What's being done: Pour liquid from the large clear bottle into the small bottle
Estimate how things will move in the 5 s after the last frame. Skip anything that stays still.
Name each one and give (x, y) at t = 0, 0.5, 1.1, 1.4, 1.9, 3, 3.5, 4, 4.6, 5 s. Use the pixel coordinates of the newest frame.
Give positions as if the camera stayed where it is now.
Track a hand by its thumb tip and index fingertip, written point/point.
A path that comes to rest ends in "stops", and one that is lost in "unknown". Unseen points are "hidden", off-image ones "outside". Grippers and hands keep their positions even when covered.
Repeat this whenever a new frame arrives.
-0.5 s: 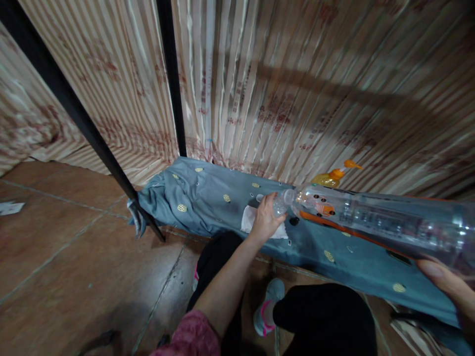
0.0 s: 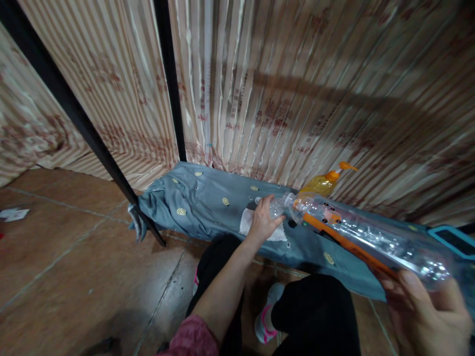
large clear bottle with orange label: (365, 240) (332, 238) (312, 239) (306, 240) (300, 244) (237, 240) (220, 196) (221, 188) stops
small clear bottle with pink label: (276, 208) (276, 208) (271, 208) (270, 208) (268, 209) (267, 214) stops
black bottle cap: (292, 223) (292, 223) (292, 223) (292, 223) (292, 223) (292, 223) (292, 223) (291, 224) (291, 196) (283, 196)
left hand: (283, 217)/(276, 196) (278, 218)/(276, 196) (278, 216)/(272, 195) (278, 214)/(269, 192) (273, 220)/(260, 197) (253, 256)/(236, 238) (230, 211)/(214, 197) (227, 201)/(214, 186) (226, 201)/(205, 184) (264, 230)/(250, 197)
right hand: (391, 269)/(417, 256) (362, 262)/(349, 254) (323, 261)/(304, 252) (313, 261)/(297, 253) (304, 257)/(287, 253) (258, 267)/(252, 264) (295, 239)/(294, 235) (284, 220)/(287, 216) (289, 200)/(289, 192) (277, 202)/(275, 193)

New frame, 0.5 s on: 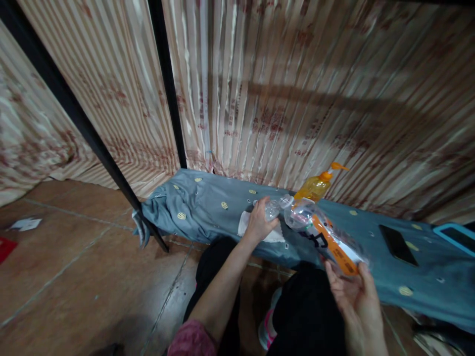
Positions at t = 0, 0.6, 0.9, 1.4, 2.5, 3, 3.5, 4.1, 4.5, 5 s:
large clear bottle with orange label: (327, 237) (310, 240) (304, 242) (298, 245) (234, 242) (218, 200) (220, 193) stops
small clear bottle with pink label: (272, 210) (267, 210) (267, 211) (264, 211) (264, 216) stops
black bottle cap: (291, 224) (291, 224) (291, 224) (291, 224) (291, 224) (291, 224) (289, 226) (285, 198) (276, 198) (275, 199)
left hand: (274, 219)/(271, 198) (274, 218)/(268, 197) (274, 216)/(265, 195) (269, 222)/(257, 200) (249, 257)/(234, 240) (228, 214)/(213, 201) (226, 205)/(213, 191) (224, 205)/(204, 189) (261, 232)/(246, 200) (270, 226)/(264, 206)
right hand: (355, 259)/(345, 253) (320, 261)/(303, 253) (312, 262)/(295, 255) (303, 258)/(286, 254) (256, 269)/(251, 267) (293, 240)/(292, 236) (283, 222)/(286, 218) (283, 201)/(284, 194) (271, 204)/(270, 196) (272, 207)/(274, 202)

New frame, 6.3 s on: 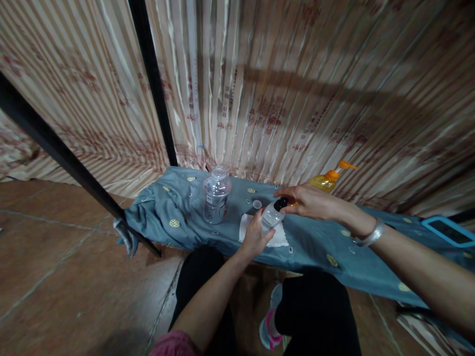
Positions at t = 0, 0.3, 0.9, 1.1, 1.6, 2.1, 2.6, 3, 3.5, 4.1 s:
black bottle cap: (281, 204) (280, 203) (280, 205) (280, 204) (280, 206) (279, 206) (275, 202) (271, 199) (280, 202) (282, 201)
white wipe cloth: (265, 233) (265, 233) (265, 233) (265, 233) (265, 233) (265, 233) (267, 238) (288, 239) (300, 219) (288, 207)
right hand: (277, 210)/(277, 202) (273, 209)/(282, 205) (278, 207)/(280, 205) (269, 210)/(269, 205) (254, 208)/(254, 201) (264, 220)/(264, 213) (269, 237)/(270, 233) (291, 232)/(291, 231) (301, 218)/(295, 214) (273, 206)/(273, 200)

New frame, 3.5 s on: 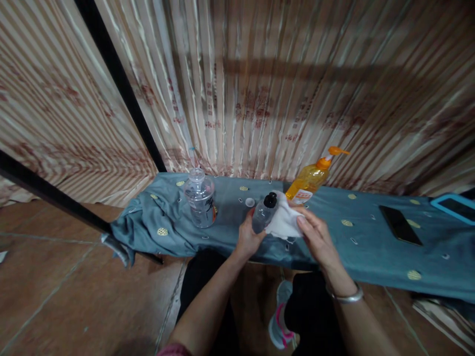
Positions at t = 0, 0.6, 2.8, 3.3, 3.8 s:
white wipe cloth: (284, 219) (272, 206) (308, 231) (294, 236) (281, 241)
right hand: (291, 215)/(287, 211) (262, 205)/(263, 198) (339, 234)/(300, 204) unknown

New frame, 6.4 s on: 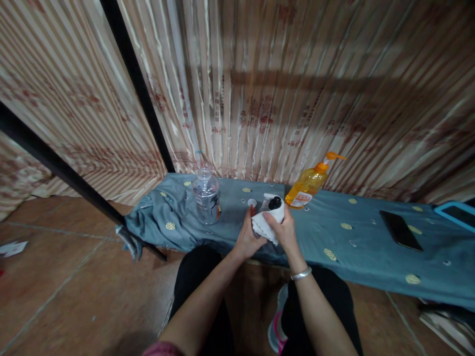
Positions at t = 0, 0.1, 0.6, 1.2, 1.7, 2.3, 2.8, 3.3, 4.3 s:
small clear bottle with pink label: (266, 222) (266, 224) (264, 220) (260, 226) (240, 216) (263, 217) (302, 215) (303, 208) (303, 206)
black bottle cap: (275, 203) (274, 204) (268, 203) (262, 209) (235, 196) (263, 196) (313, 202) (315, 189) (318, 186)
white wipe cloth: (266, 221) (267, 222) (267, 235) (266, 241) (252, 233) (267, 238) (267, 238) (267, 230) (260, 234)
left hand: (271, 239)/(253, 205) (264, 231)/(250, 204) (268, 222)/(260, 207) (268, 232)/(255, 211) (253, 216)/(232, 201) (276, 222)/(257, 202) (306, 231)/(294, 204) (259, 227)/(253, 204) (252, 230)/(248, 233)
right hand: (266, 209)/(269, 204) (266, 211)/(269, 205) (255, 227)/(257, 221) (251, 237)/(254, 228) (246, 230)/(250, 219) (262, 233)/(265, 217) (286, 224)/(288, 219) (296, 209)/(298, 205) (275, 224)/(275, 220)

